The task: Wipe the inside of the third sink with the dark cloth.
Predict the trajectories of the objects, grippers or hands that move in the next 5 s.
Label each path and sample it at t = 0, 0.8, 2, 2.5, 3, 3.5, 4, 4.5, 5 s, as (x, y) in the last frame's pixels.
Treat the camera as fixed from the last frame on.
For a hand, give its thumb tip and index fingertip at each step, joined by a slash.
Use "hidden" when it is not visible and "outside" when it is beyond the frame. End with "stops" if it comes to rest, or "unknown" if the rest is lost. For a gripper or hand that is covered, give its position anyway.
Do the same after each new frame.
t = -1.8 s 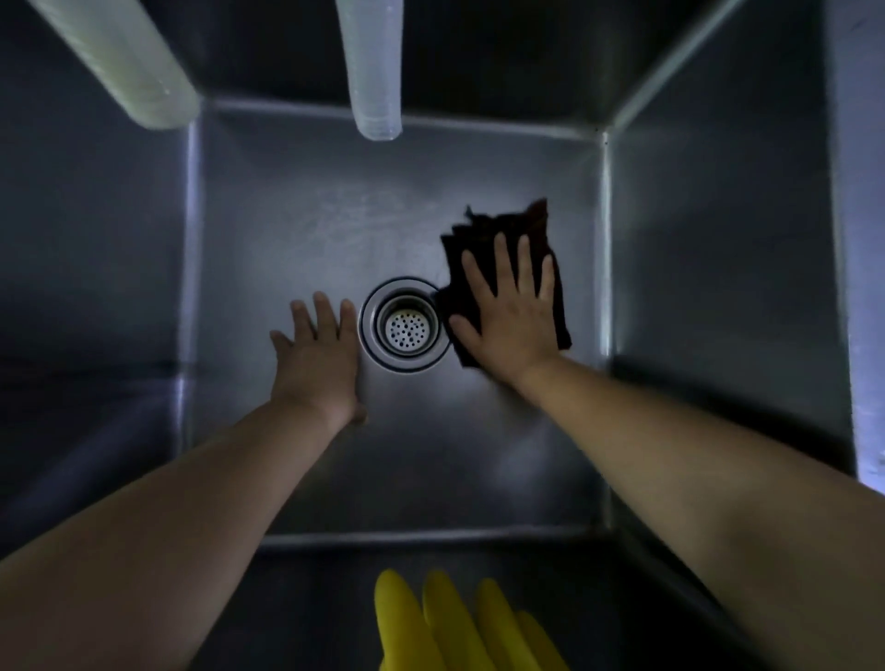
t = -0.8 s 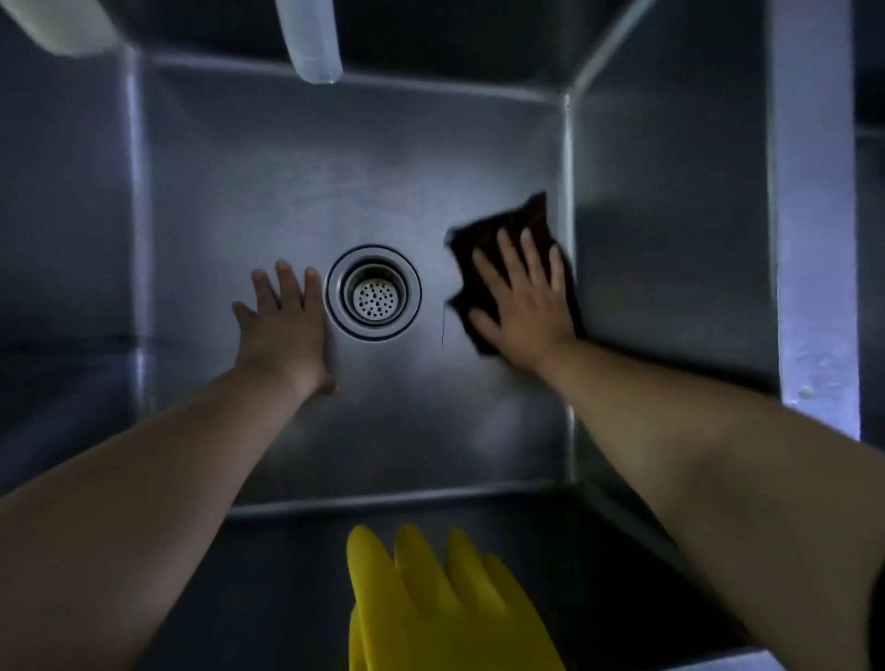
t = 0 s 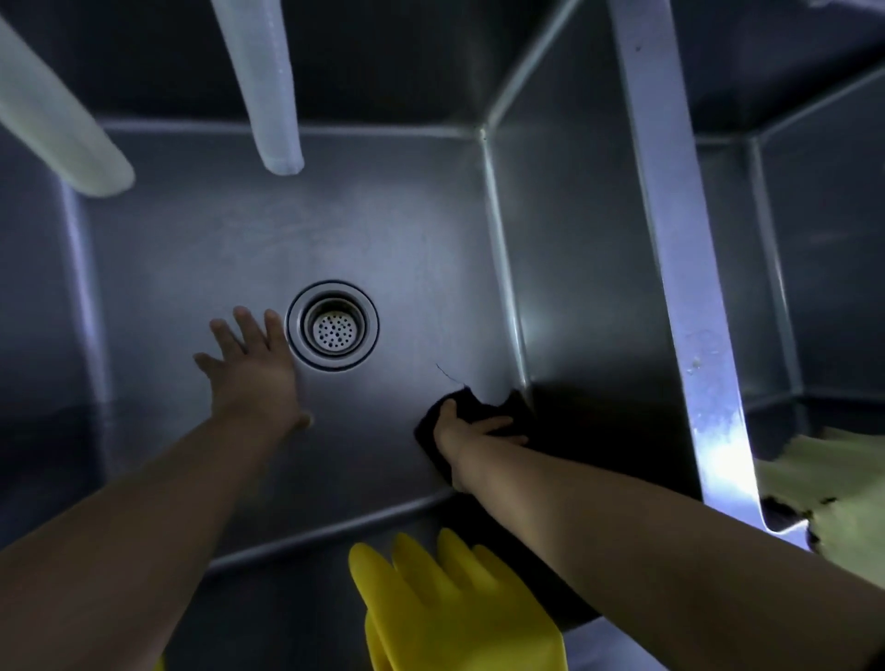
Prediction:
dark cloth: (474, 427) (357, 326) (366, 324) (369, 332) (420, 283) (467, 252) (493, 227) (534, 386) (447, 484)
left hand: (316, 416)/(264, 309) (307, 413)/(266, 306) (303, 411)/(303, 310) (307, 414)/(304, 309) (308, 412)/(295, 303) (313, 413)/(295, 301) (305, 414)/(295, 302) (289, 391)/(274, 360) (107, 443)/(128, 372)
right hand: (457, 400)/(507, 421) (323, 356)/(323, 324) (301, 373)/(304, 319) (335, 363)/(328, 335) (395, 328)/(392, 280) (434, 273)/(445, 232) (471, 234)/(464, 224) (495, 446)/(480, 429) (443, 480)/(422, 476)

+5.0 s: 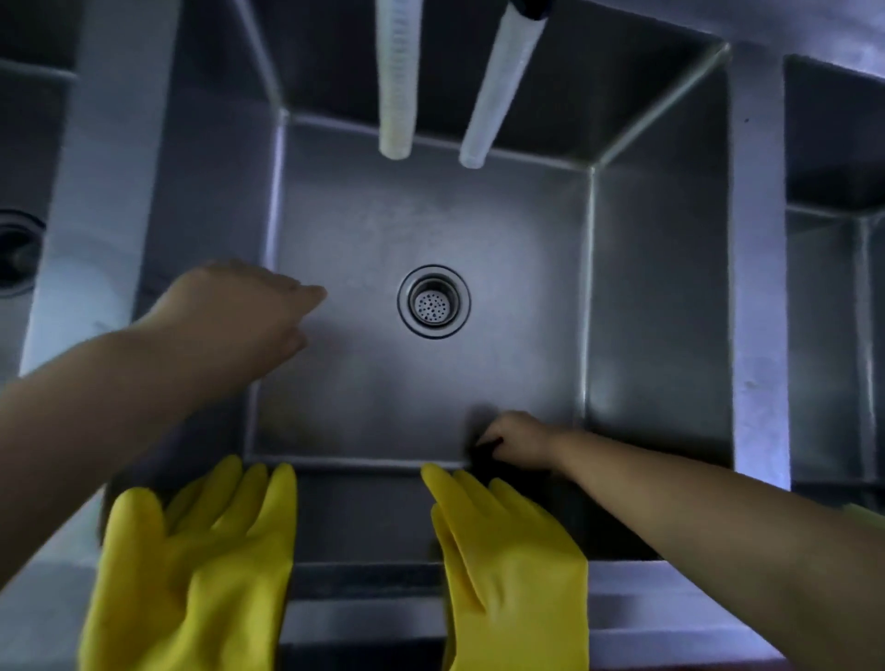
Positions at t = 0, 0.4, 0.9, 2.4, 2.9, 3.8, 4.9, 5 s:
dark cloth: (501, 454) (405, 412) (296, 384) (343, 304) (482, 260) (307, 211) (301, 380) (233, 403)
left hand: (308, 323)/(322, 284) (193, 303)/(202, 301) (178, 291)/(196, 300) (180, 289)/(212, 283) (183, 290)/(213, 282) (181, 286)/(210, 285) (135, 326)/(181, 320) (90, 385)/(185, 336)
right hand: (498, 448)/(479, 443) (405, 437)/(393, 440) (300, 420)/(273, 408) (340, 344)/(319, 300) (462, 295)/(468, 253) (295, 241)/(283, 188) (315, 385)/(288, 348) (224, 404)/(224, 349)

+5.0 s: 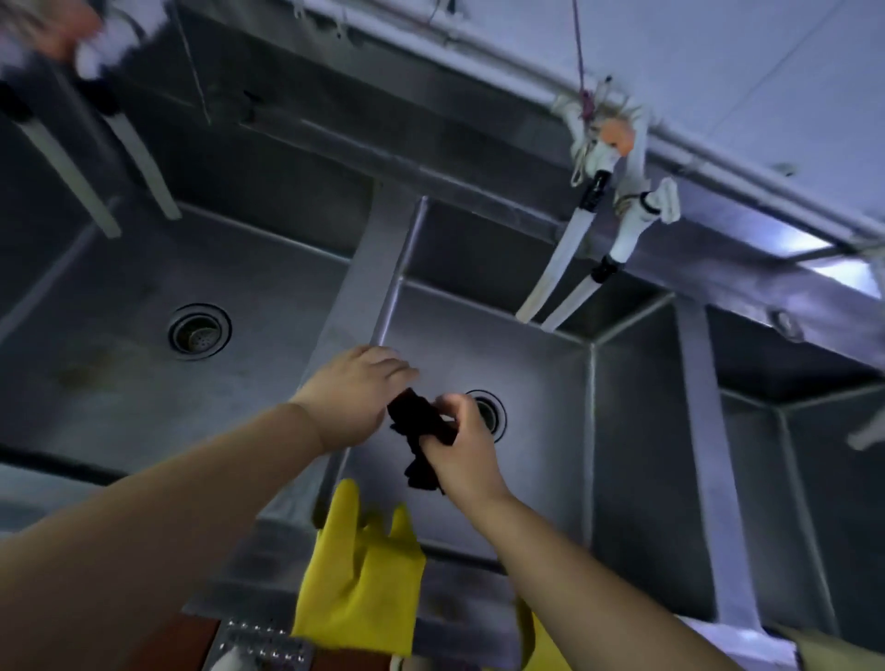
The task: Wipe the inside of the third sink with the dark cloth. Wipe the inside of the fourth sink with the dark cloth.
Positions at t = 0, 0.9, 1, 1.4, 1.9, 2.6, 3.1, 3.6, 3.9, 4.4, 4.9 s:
dark cloth: (422, 433) outside outside outside outside (47, 376) (24, 370) (124, 228) (143, 221) (52, 383) (135, 276)
left hand: (382, 403)/(403, 392) outside outside outside outside outside outside outside outside outside (32, 286)/(52, 291)
right hand: (418, 432)/(424, 402) outside outside outside (76, 366)/(97, 351) (10, 403)/(13, 385) outside (87, 244)/(90, 218) (110, 224)/(128, 197) (18, 419)/(19, 383) (109, 296)/(119, 269)

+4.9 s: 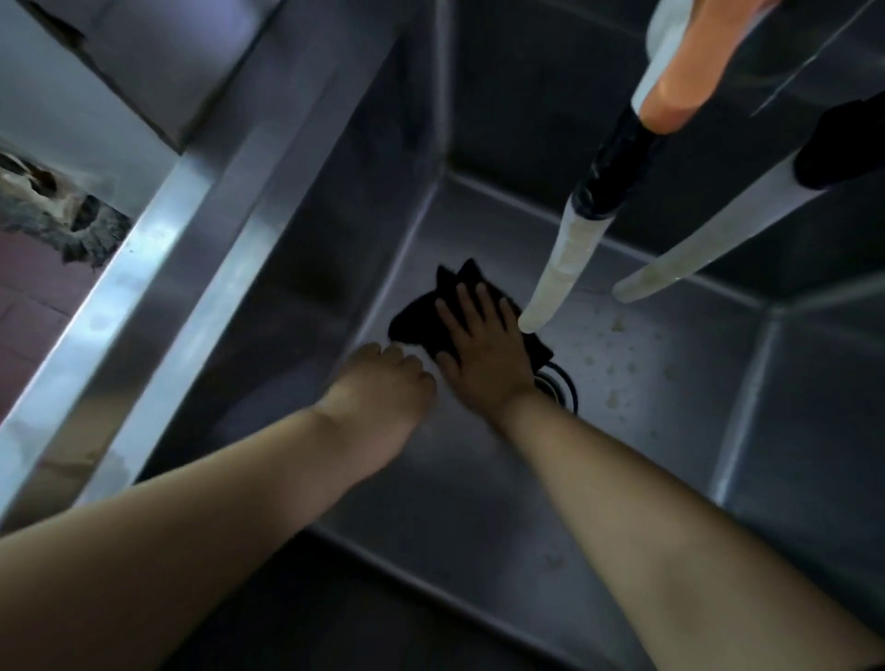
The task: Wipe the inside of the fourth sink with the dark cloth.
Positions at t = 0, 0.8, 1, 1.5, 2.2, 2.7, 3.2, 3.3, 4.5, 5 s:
dark cloth: (467, 321) (570, 469) (505, 495) (615, 475) (467, 242) (612, 286) (675, 399) (651, 428) (561, 415) (559, 413)
left hand: (410, 392)/(417, 381) (403, 454)/(434, 377) (412, 450)/(438, 380) (412, 449)/(437, 379) (415, 438)/(436, 371) (408, 453)/(434, 374) (409, 456)/(436, 379) (410, 451)/(437, 379) (451, 445)/(518, 386) (456, 435)/(521, 384)
right hand: (442, 352)/(444, 306) (517, 489)/(545, 436) (461, 533)/(465, 470) (581, 512)/(579, 448) (434, 270)/(448, 218) (572, 299)/(585, 253) (628, 404)/(663, 364) (604, 429)/(641, 389) (511, 411)/(506, 407) (520, 426)/(514, 416)

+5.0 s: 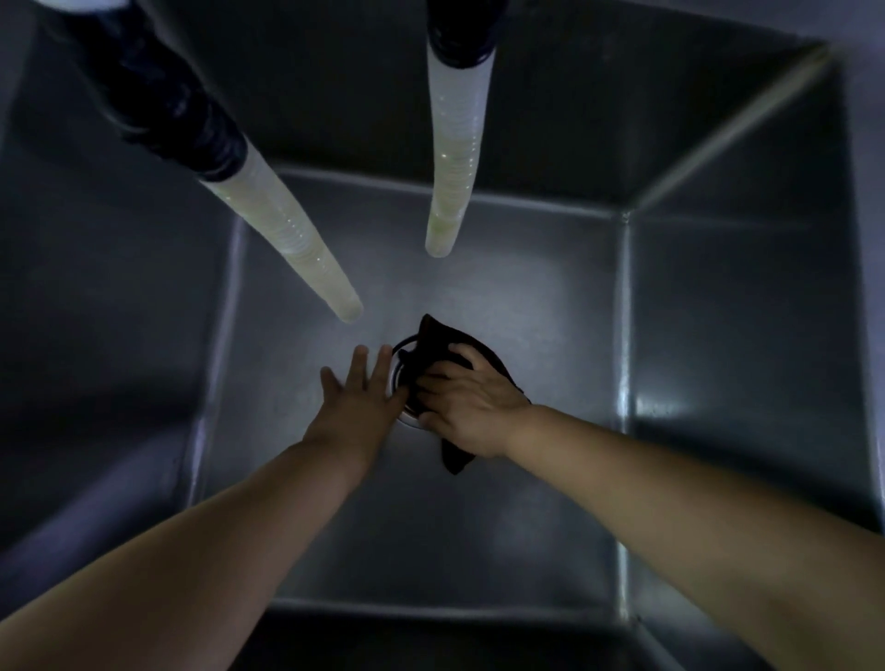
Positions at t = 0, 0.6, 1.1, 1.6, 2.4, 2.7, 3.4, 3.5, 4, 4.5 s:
dark cloth: (454, 380) (458, 386) (536, 384) (399, 243) (581, 307) (564, 466) (495, 303) (474, 299) (356, 384) (527, 462)
left hand: (356, 441)/(409, 365) (355, 452)/(408, 369) (356, 458)/(405, 359) (359, 435)/(396, 354) (354, 461)/(396, 358) (359, 473)/(396, 360) (312, 443)/(302, 359) (303, 438)/(289, 356) (261, 392)/(252, 326) (276, 433)/(281, 367)
right hand: (414, 410)/(414, 399) (415, 405)/(427, 398) (509, 395)/(528, 353) (366, 261)/(368, 211) (544, 315)/(573, 274) (520, 468)/(558, 435) (450, 301)/(483, 261) (429, 306)/(452, 261) (339, 440)/(319, 390) (509, 511)/(489, 450)

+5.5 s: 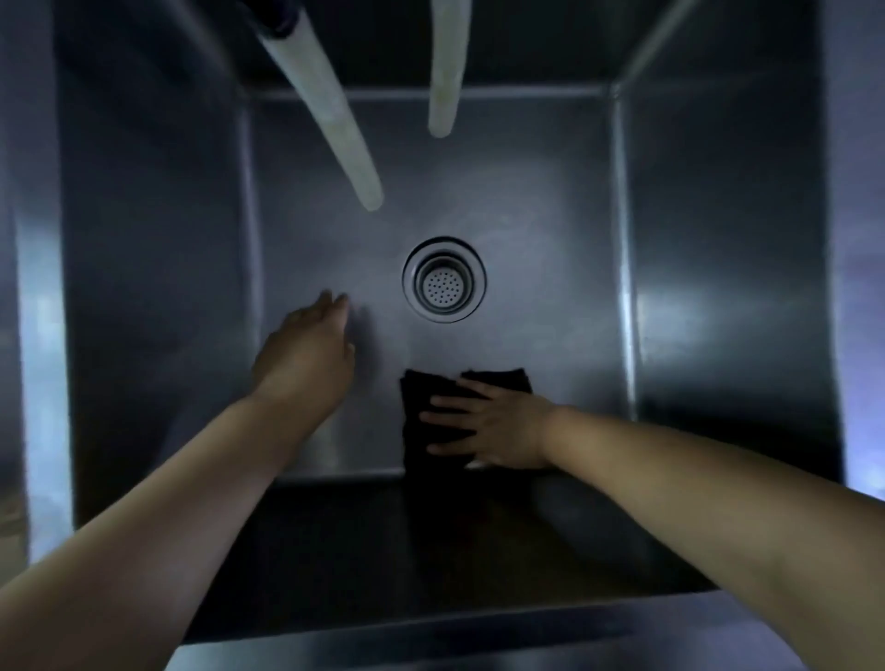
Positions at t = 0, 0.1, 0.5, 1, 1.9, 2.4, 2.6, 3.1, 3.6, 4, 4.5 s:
dark cloth: (460, 418) (512, 401) (544, 393) (536, 284) (582, 321) (574, 425) (536, 426) (476, 424) (537, 255) (491, 386) (486, 408)
left hand: (344, 338)/(342, 289) (381, 352)/(383, 302) (528, 410)/(560, 398) (558, 304)/(555, 274) (628, 329)/(624, 279) (577, 457)/(604, 442) (525, 458)/(564, 449) (476, 455)/(530, 438) (577, 273)/(576, 218) (504, 440)/(510, 398) (428, 400)/(413, 371)
right hand: (468, 457)/(428, 445) (531, 428)/(481, 424) (699, 151)/(672, 137) (716, 117)/(680, 132) (709, 120)/(688, 134) (724, 107)/(695, 127) (721, 107)/(693, 126) (729, 105)/(686, 127) (727, 107)/(685, 129) (723, 116)/(697, 138) (530, 393)/(506, 389)

